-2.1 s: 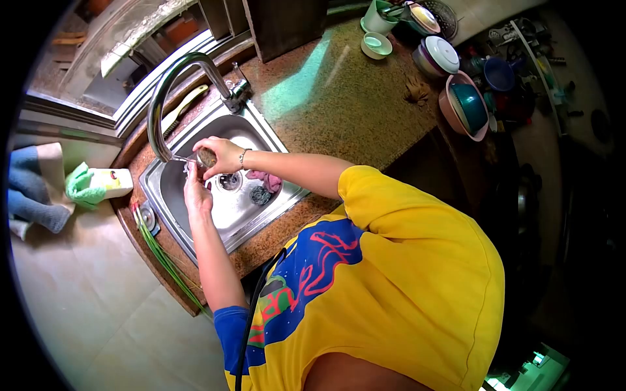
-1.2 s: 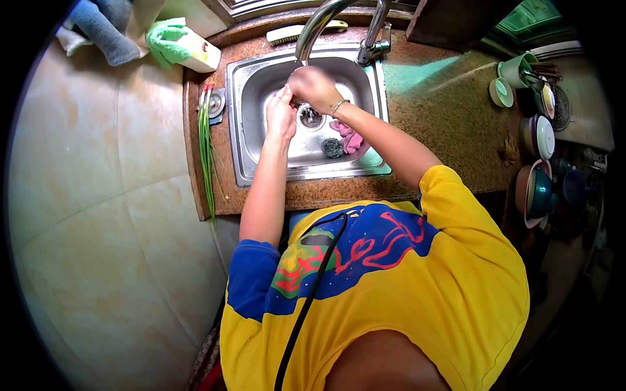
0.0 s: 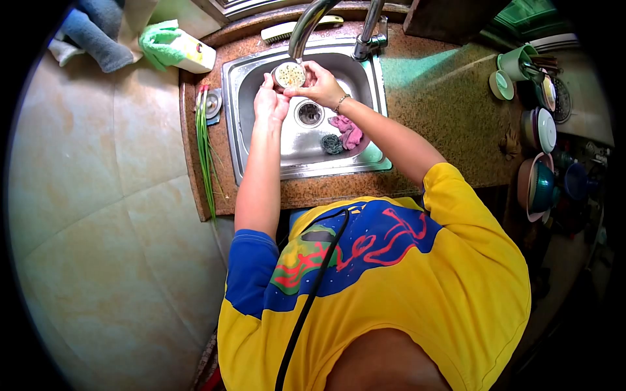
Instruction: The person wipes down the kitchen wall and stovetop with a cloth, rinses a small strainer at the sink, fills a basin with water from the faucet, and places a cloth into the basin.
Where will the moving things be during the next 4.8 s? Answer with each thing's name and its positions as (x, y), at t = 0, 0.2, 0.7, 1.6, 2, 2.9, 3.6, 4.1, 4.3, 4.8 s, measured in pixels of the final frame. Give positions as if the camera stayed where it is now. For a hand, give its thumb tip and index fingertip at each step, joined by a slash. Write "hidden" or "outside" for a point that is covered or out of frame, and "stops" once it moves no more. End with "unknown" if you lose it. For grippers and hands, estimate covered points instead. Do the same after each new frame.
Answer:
small round metal sink strainer: (290, 75) (292, 76) (309, 76) (301, 85) (303, 85) (303, 83) (302, 79) (307, 82) stops
left hand: (264, 75)/(279, 70) (267, 73)/(283, 68) (290, 80)/(294, 72) (284, 73)/(285, 70) (287, 73)/(287, 69) (290, 70)/(286, 66) (293, 65)/(289, 62) stops
right hand: (289, 92)/(296, 69) (292, 95)/(302, 65) (307, 95)/(309, 65) (307, 76)/(302, 72) (301, 74)/(303, 70) (302, 76)/(309, 71) (302, 84)/(309, 80) (303, 81)/(309, 77) (308, 78)/(312, 73) (311, 63)/(318, 62)

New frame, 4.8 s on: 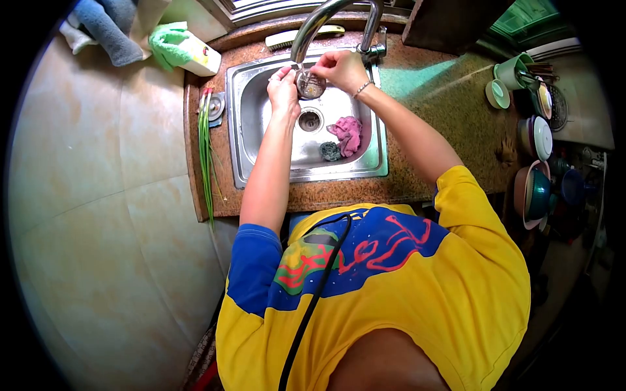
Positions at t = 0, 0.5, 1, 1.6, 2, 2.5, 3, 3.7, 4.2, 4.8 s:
small round metal sink strainer: (310, 84) (309, 87) (302, 83) (302, 79) (300, 79) (296, 80) (296, 80) (291, 78) (304, 89) (301, 88)
left hand: (292, 70)/(289, 67) (292, 72)/(290, 68) (289, 70)/(286, 66) (287, 67)/(285, 63) (282, 67)/(279, 62) (280, 68)/(277, 63) (278, 69)/(276, 64) (269, 76)/(280, 67) (288, 81)/(303, 76) (291, 81)/(302, 79)
right hand: (312, 69)/(318, 68) (308, 80)/(315, 79) (304, 92)/(310, 88) (306, 90)/(313, 87) (307, 80)/(315, 79) (305, 92)/(313, 87) (310, 85)/(319, 83) (301, 92)/(311, 87) (305, 89)/(313, 88) (298, 90)/(306, 89)

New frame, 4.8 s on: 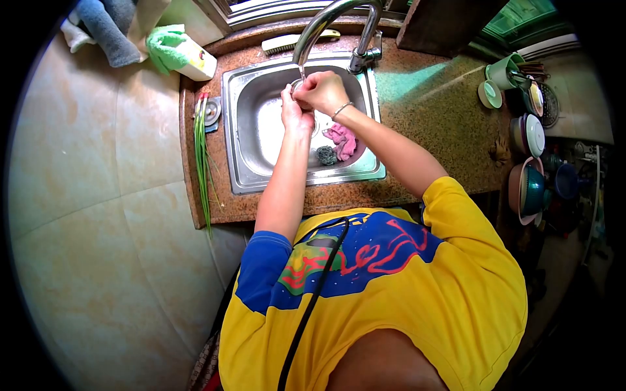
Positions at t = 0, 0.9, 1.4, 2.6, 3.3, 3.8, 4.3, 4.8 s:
left hand: (289, 85)/(299, 83) (285, 84)/(296, 82) (285, 84)/(297, 82) (279, 79)/(292, 74) (278, 76)/(291, 70) (279, 76)/(294, 71) stops
right hand: (298, 93)/(305, 93) (302, 87)/(310, 88) (301, 94)/(309, 93) (311, 84)/(318, 85) (311, 82)/(317, 83) (301, 95)/(310, 91) (301, 83)/(314, 82) (297, 94)/(313, 70)

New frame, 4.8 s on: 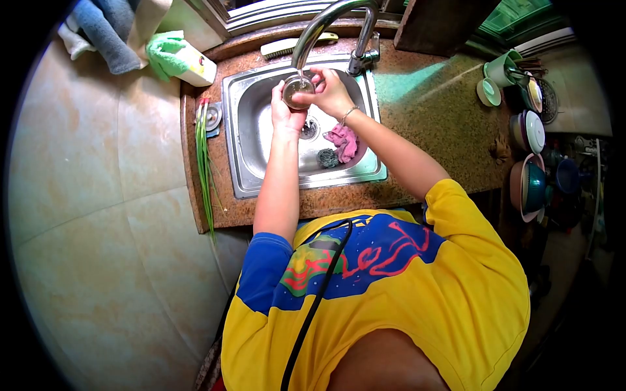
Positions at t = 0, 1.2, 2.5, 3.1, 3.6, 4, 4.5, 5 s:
small round metal sink strainer: (298, 92) (307, 98) (310, 129) stops
pink cloth: (343, 141) (343, 141) (343, 141) (340, 141) (276, 90) (289, 113) (271, 120) (267, 129)
left hand: (281, 82)/(296, 78) (294, 88)/(309, 84) (301, 97)/(306, 97) (304, 85)/(310, 84) (288, 105)/(288, 100) (292, 83)/(291, 78) (291, 82)/(288, 75) (285, 89)/(280, 88)
right hand: (297, 98)/(312, 73) (314, 92)/(319, 88) (301, 113)/(306, 114) (330, 138)/(334, 129) (281, 96)/(289, 93) (297, 83)/(301, 77) stops

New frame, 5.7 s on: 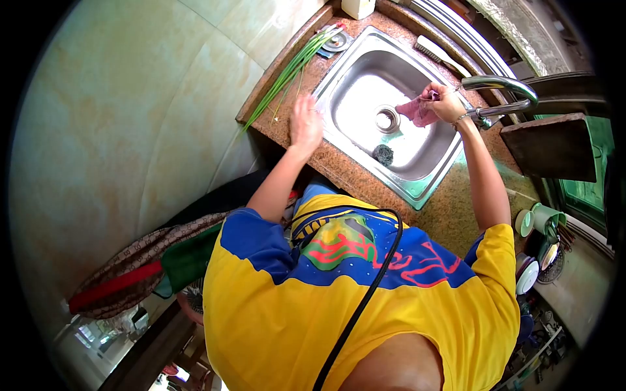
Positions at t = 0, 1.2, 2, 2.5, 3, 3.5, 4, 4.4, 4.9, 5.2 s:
pink cloth: (419, 110) (412, 114) (429, 100) (435, 98) (430, 99) (419, 113) (422, 125) (424, 134) (470, 162) (470, 162)
left hand: (320, 113)/(311, 96) (341, 126)/(321, 107) (407, 98)/(412, 105) (429, 77)/(444, 93) (435, 100)/(443, 110) (431, 135)/(428, 133) (423, 141)/(418, 142) (429, 148)/(422, 135) (462, 188)/(466, 173) (474, 188)/(477, 175)
right hand: (423, 104)/(426, 99) (420, 105)/(421, 102) (430, 97)/(428, 93) (446, 87)/(444, 87) (436, 88)/(427, 81) (411, 94)/(407, 98) (424, 108)/(422, 117) (437, 123)/(434, 125) (501, 180)/(502, 183) (495, 280)/(494, 280)

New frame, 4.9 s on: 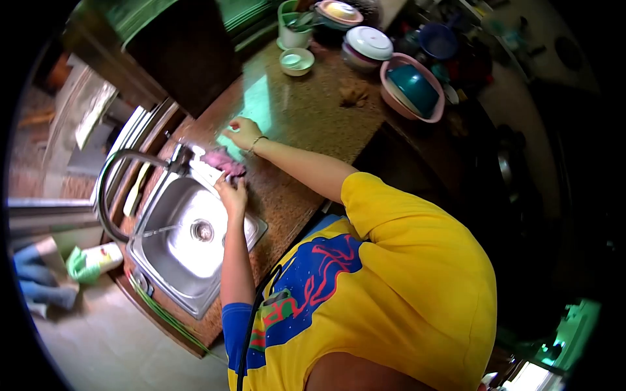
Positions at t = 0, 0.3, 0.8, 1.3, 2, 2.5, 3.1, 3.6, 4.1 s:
teal plastic colander: (415, 88) (415, 88) (413, 87) (422, 79) (319, 174) stops
pink plastic basin: (410, 90) (410, 90) (410, 90) (410, 90) (410, 90) (410, 90) (414, 100) (263, 150) (187, 240)
left hand: (241, 178)/(227, 173) (233, 172)/(219, 171) (248, 162)/(238, 158) (236, 178)/(229, 173) (168, 215)/(168, 208) (162, 217)/(160, 212) (158, 217)/(161, 214) (159, 228)/(168, 223) (163, 278)/(170, 272)
right hand: (229, 127)/(235, 121) (364, 101)/(363, 103) (420, 99)/(412, 98) (426, 92)/(424, 85) (357, 179)/(355, 170) (386, 138)/(383, 138) (418, 124)/(415, 121) (319, 141)/(314, 138) (211, 225)/(216, 222)

